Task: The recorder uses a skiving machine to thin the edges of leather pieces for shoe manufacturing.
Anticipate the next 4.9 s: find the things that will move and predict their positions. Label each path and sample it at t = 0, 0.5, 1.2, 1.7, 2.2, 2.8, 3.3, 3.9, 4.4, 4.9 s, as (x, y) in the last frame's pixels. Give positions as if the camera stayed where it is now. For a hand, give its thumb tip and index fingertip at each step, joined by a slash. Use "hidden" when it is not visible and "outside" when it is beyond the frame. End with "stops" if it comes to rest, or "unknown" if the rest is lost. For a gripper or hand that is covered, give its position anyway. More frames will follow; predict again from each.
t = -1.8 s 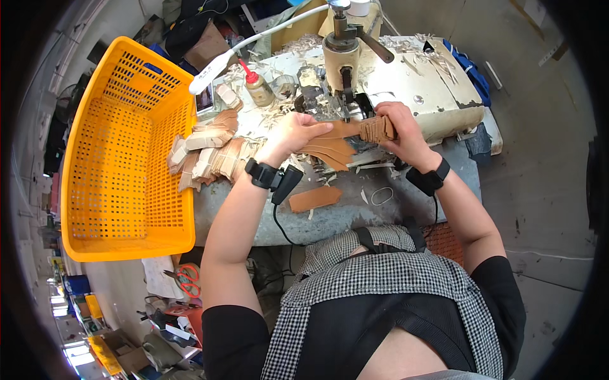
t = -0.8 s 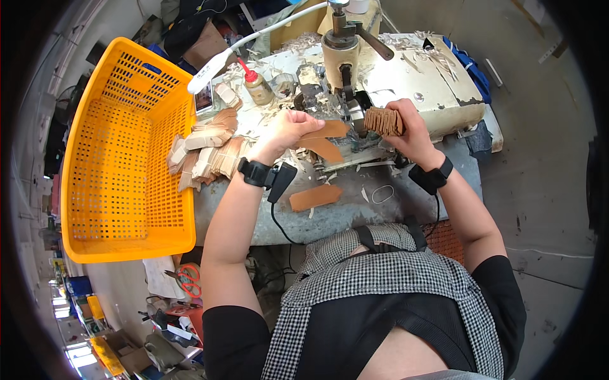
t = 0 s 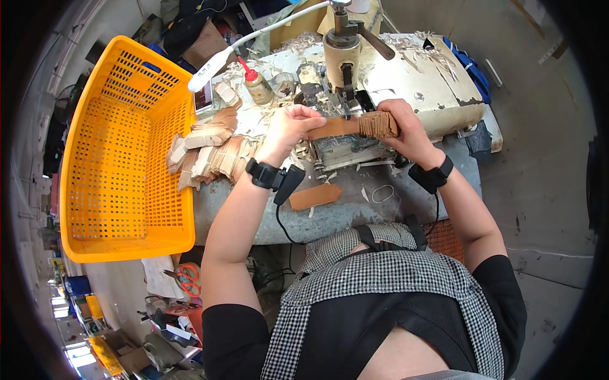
stack of tan leather pieces: (378, 124) (423, 130) (443, 166) (423, 188) (414, 194) (391, 181) (368, 176) (378, 178) (361, 175) (359, 185)
left hand: (322, 119)/(319, 118) (361, 146)/(359, 144) (429, 212)/(433, 169) (409, 197)/(417, 179) (405, 199)/(412, 185) (398, 175)/(395, 166) (289, 122)/(289, 115) (283, 103)/(288, 93) (304, 112)/(291, 115) (365, 180)/(361, 165)
right hand: (384, 135)/(381, 110) (419, 123)/(407, 106) (448, 155)/(431, 142) (432, 183)/(443, 169) (413, 204)/(421, 186) (400, 170)/(400, 171) (381, 163)/(378, 167) (394, 168)/(393, 172) (374, 163)/(374, 166) (366, 165)/(368, 171)

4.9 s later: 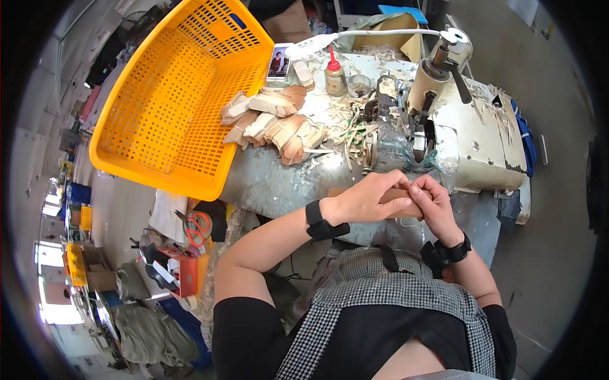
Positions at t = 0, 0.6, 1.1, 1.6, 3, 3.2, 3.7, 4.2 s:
stack of tan leather pieces: (400, 202) (400, 179) hidden hidden (428, 152) (437, 156) (441, 158) (446, 159)
fanned bunch of tan leather pieces: hidden hidden (379, 157) (380, 160) (392, 166) (382, 160) stops
left hand: (408, 200)/(408, 185) (394, 165)/(387, 168) (382, 136)/(377, 145) (385, 138)/(380, 144) (395, 144)/(390, 150) (385, 137)/(382, 144) stops
right hand: (412, 188)/(411, 194) (437, 162)/(432, 165) (440, 172)/(447, 159) (428, 157)/(433, 143) (420, 159)/(437, 144) (424, 157)/(442, 145) stops

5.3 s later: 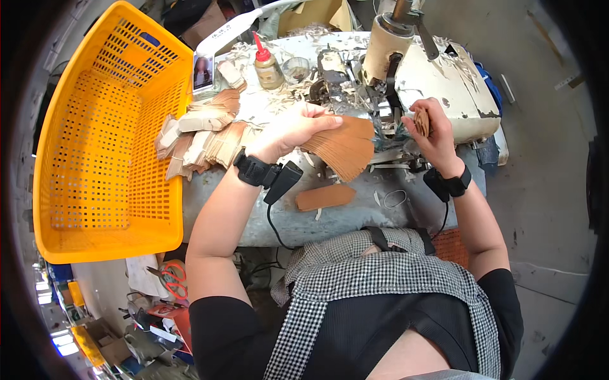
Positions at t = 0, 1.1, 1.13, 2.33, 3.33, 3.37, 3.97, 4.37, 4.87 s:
stack of tan leather pieces: (421, 122) hidden hidden (399, 127) (411, 122) (415, 122) (402, 125) stops
fanned bunch of tan leather pieces: (344, 146) (341, 148) (340, 149) (359, 147) (347, 143) (346, 141) (357, 149) stops
left hand: (339, 122)/(340, 128) (337, 125)/(334, 132) (337, 125)/(334, 132) (355, 121)/(349, 130) (348, 117)/(342, 128) (348, 116)/(341, 128) (358, 128)/(351, 132) (355, 124)/(345, 132) (356, 123)/(345, 130)
right hand: (404, 121)/(414, 108) (416, 108)/(416, 98) (421, 103)/(423, 94) (396, 132)/(404, 115) (400, 132)/(411, 111) (400, 133)/(411, 111) (398, 132)/(405, 109) (401, 134)/(407, 108) (403, 135)/(407, 108)

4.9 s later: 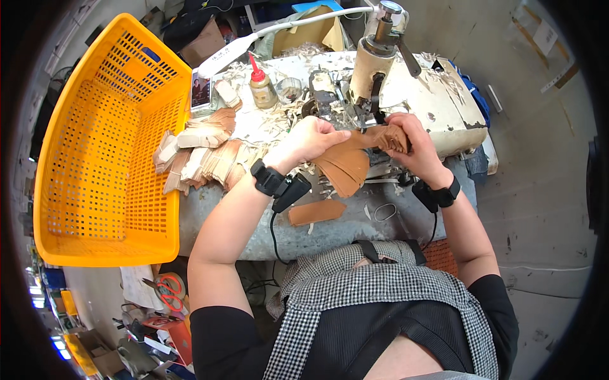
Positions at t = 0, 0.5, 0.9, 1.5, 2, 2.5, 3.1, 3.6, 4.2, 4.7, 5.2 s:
stack of tan leather pieces: (392, 139) (388, 139) (391, 137) (386, 140) (399, 137) (405, 137) (431, 133) (434, 144) (432, 141) (435, 147) (427, 144)
fanned bunch of tan leather pieces: (344, 164) (342, 165) (341, 164) (349, 160) (341, 148) (339, 139) hidden hidden hidden hidden hidden
left hand: (344, 140)/(334, 147) (347, 138)/(334, 148) (347, 137)/(331, 147) (349, 138)/(340, 138) (337, 134)/(331, 133) (332, 131)/(326, 128) (390, 169)/(392, 159) (411, 155)/(417, 155) (400, 169)/(393, 167) (392, 169)/(389, 166) (417, 176)/(414, 155)
right hand: (389, 150)/(392, 124) (389, 149)/(392, 124) (390, 150)/(394, 122) (394, 150)/(394, 126) (397, 150)/(399, 124) (400, 152)/(405, 123) (443, 123)/(419, 104) (450, 133)/(420, 114) (446, 125)/(420, 112) (450, 127)/(425, 116) (439, 127)/(413, 117)

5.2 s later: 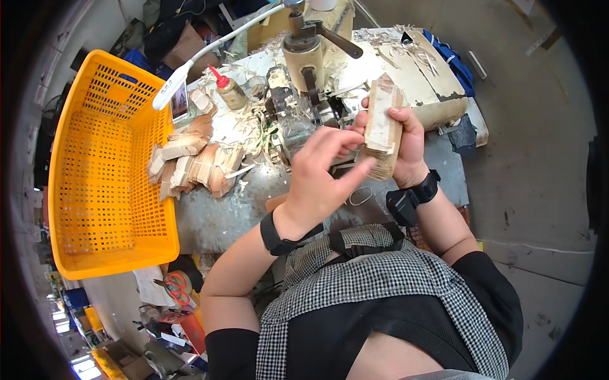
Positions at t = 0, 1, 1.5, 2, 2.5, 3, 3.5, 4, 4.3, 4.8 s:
stack of tan leather pieces: (383, 126) (400, 119) (390, 136) (403, 91) (399, 69) (400, 77) (401, 71) stops
neat stack of brown leather tabs: (277, 202) (277, 202) (277, 202) (277, 202) (277, 202) (277, 202) (277, 202) (290, 201) (293, 206) (297, 200)
left hand: (368, 163)/(361, 142) (383, 154)/(380, 160) (381, 149)/(381, 131) (366, 163)/(359, 145) (286, 189)/(288, 182) (262, 206)/(264, 202) (266, 206)/(264, 200) (296, 212)/(298, 189) (300, 215)/(300, 192) (322, 201)/(314, 176)
right hand: (393, 107)/(364, 100) (409, 113)/(382, 97) (388, 136)/(378, 113) (398, 100)/(401, 88) (395, 74)/(401, 71) (398, 82)/(402, 67) (409, 87)/(411, 67) (390, 111)/(392, 99) (341, 178)/(341, 170) (319, 208)/(323, 187)

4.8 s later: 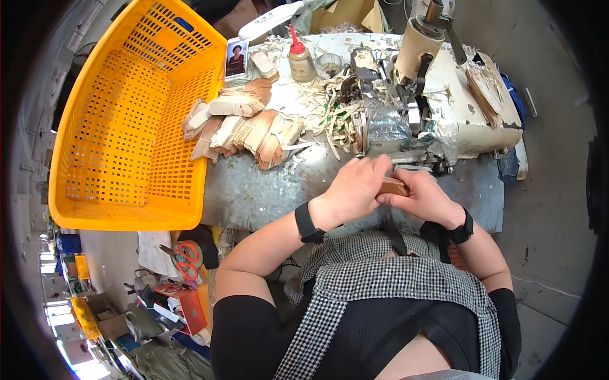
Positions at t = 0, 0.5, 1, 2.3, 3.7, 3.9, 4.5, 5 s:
neat stack of brown leather tabs: (388, 186) (372, 150) (391, 155) (419, 160) (400, 161) (398, 154) stops
left hand: (383, 197)/(384, 168) (376, 142)/(348, 99) (399, 138)/(387, 104) (328, 84)/(329, 78) (387, 145)/(404, 133) (382, 146)/(399, 134) (385, 145)/(400, 134) (382, 143)/(395, 133)
right hand: (382, 202)/(388, 182) (385, 182)/(395, 151) (392, 183)/(411, 154) (425, 175)/(436, 154) (407, 158)/(410, 150) (404, 156)/(409, 148) stops

